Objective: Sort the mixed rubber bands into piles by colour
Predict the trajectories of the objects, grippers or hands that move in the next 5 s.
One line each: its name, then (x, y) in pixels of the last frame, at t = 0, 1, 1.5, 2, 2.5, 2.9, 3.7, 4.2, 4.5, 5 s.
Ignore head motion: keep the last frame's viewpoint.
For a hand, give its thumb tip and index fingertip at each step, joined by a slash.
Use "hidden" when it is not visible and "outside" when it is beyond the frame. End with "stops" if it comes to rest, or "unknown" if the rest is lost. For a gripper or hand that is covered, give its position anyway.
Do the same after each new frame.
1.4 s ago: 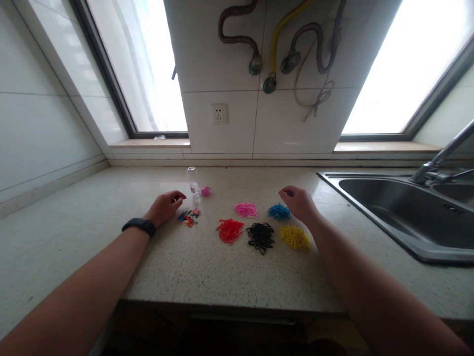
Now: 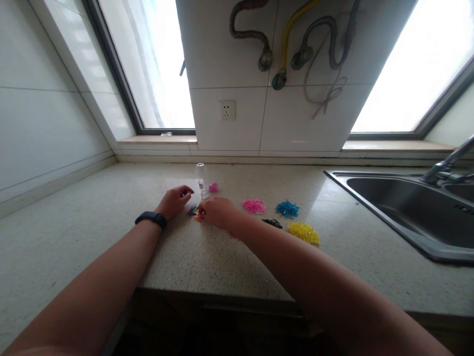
yellow rubber band: hidden (228, 202) (270, 191) (270, 197) (261, 209) (263, 213) (290, 196) (297, 200) (301, 202) (301, 217)
red rubber band: hidden (228, 201) (268, 191) (269, 196) (258, 207) (258, 212) (248, 210) (253, 215) stops
left hand: (190, 194)/(193, 194) (191, 195)/(194, 195) (191, 197)/(194, 196) (214, 195)/(217, 194) (258, 216)/(257, 208) (258, 214)/(254, 215) (247, 214)/(243, 216) (250, 218)/(246, 219) stops
right hand: (203, 213)/(202, 213) (232, 202)/(230, 202) (275, 195)/(271, 195) (275, 200)/(271, 198) (266, 212)/(264, 210) (267, 214)/(264, 211) (294, 197)/(293, 195) (299, 198)/(301, 193) (302, 200)/(304, 194) (304, 217)/(304, 210)

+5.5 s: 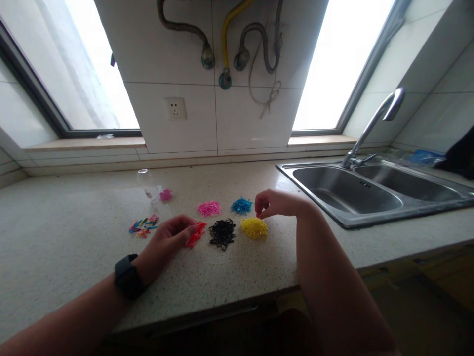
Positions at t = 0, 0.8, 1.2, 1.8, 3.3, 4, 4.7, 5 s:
red rubber band: (200, 225) (199, 225) (195, 217) (198, 215) hidden hidden hidden hidden
left hand: (195, 228)/(195, 230) (197, 228)/(195, 229) (195, 222)/(193, 221) (191, 223)/(190, 220) (173, 216)/(171, 221) (136, 206)/(138, 210) stops
right hand: (260, 220)/(257, 214) (261, 194)/(261, 194) (262, 188)/(261, 188) (261, 188)/(261, 188) (261, 187)/(261, 189) (261, 188)/(261, 190) (198, 198)/(198, 199) (159, 223)/(162, 221)

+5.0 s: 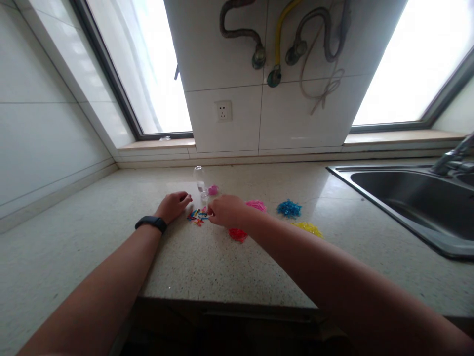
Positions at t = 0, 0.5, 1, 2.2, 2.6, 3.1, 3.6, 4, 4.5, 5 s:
blue rubber band: hidden hidden (243, 201) (292, 190) (295, 190) (294, 191) (295, 203) hidden hidden hidden
right hand: (213, 216)/(214, 215) (211, 215)/(212, 213) (250, 202)/(248, 203) (297, 194)/(297, 194) (298, 193)/(299, 193) (300, 194)/(300, 194) (299, 203)/(298, 203) (300, 205)/(299, 206) (302, 198)/(303, 203) (305, 191)/(303, 195)

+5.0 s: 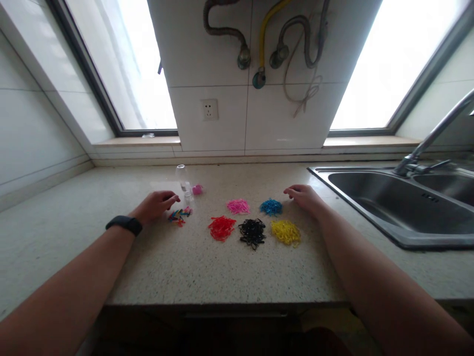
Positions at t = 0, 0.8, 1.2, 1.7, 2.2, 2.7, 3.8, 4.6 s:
pink rubber band: hidden hidden hidden hidden hidden hidden (188, 203) (224, 200)
pink rubber band: hidden hidden hidden hidden hidden hidden (189, 204) (226, 200)
left hand: (178, 199)/(179, 203) (186, 210)/(183, 212) (186, 210)/(183, 212) (185, 205)/(183, 208) (186, 209)/(183, 211) (187, 207)/(184, 209) (187, 201)/(185, 204) (221, 198)/(218, 205)
right hand: (286, 191)/(285, 194) (286, 191)/(284, 195) (286, 191)/(284, 194) (286, 191)/(284, 195) (286, 191)/(284, 196) (285, 192)/(284, 196) (285, 192)/(284, 196) (249, 200)/(245, 200)

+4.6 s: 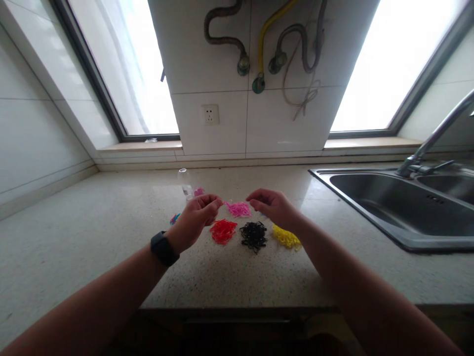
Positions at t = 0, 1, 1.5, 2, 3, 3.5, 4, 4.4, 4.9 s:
pink rubber band: (225, 203) (233, 210) (232, 207) (230, 205) (234, 203) hidden hidden hidden hidden
pink rubber band: (227, 203) (239, 209) (243, 204) (244, 204) (250, 198) (250, 198) (251, 196) (251, 196) (244, 204)
left hand: (222, 201)/(219, 208) (229, 209)/(227, 215) (227, 207)/(225, 213) (226, 206)/(225, 207) (233, 202)/(231, 204) (223, 208)/(222, 209) (184, 210)/(183, 206) (191, 213)/(190, 209) (192, 212)/(191, 209)
right hand: (250, 202)/(247, 203) (241, 213)/(242, 213) (246, 208)/(247, 208) (247, 208)/(249, 206) (253, 198)/(254, 199) (253, 198)/(254, 199) (254, 196)/(254, 199) (255, 195)/(254, 200) (248, 205)/(247, 205)

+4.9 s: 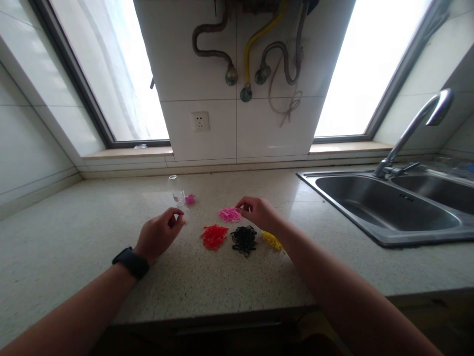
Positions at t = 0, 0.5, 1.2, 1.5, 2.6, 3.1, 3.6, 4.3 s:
red rubber band: hidden hidden hidden hidden hidden hidden (178, 214) (200, 221)
left hand: (182, 219)/(181, 216) (183, 219)/(182, 217) (176, 216)/(177, 215) (169, 213)/(171, 212) (177, 221)/(177, 223) (177, 221)/(177, 222) (178, 216)/(178, 218) (199, 223)/(197, 220)
right hand: (238, 210)/(237, 210) (234, 214)/(234, 213) (273, 192)/(272, 193) (279, 191)/(278, 195) (275, 195)/(274, 198) stops

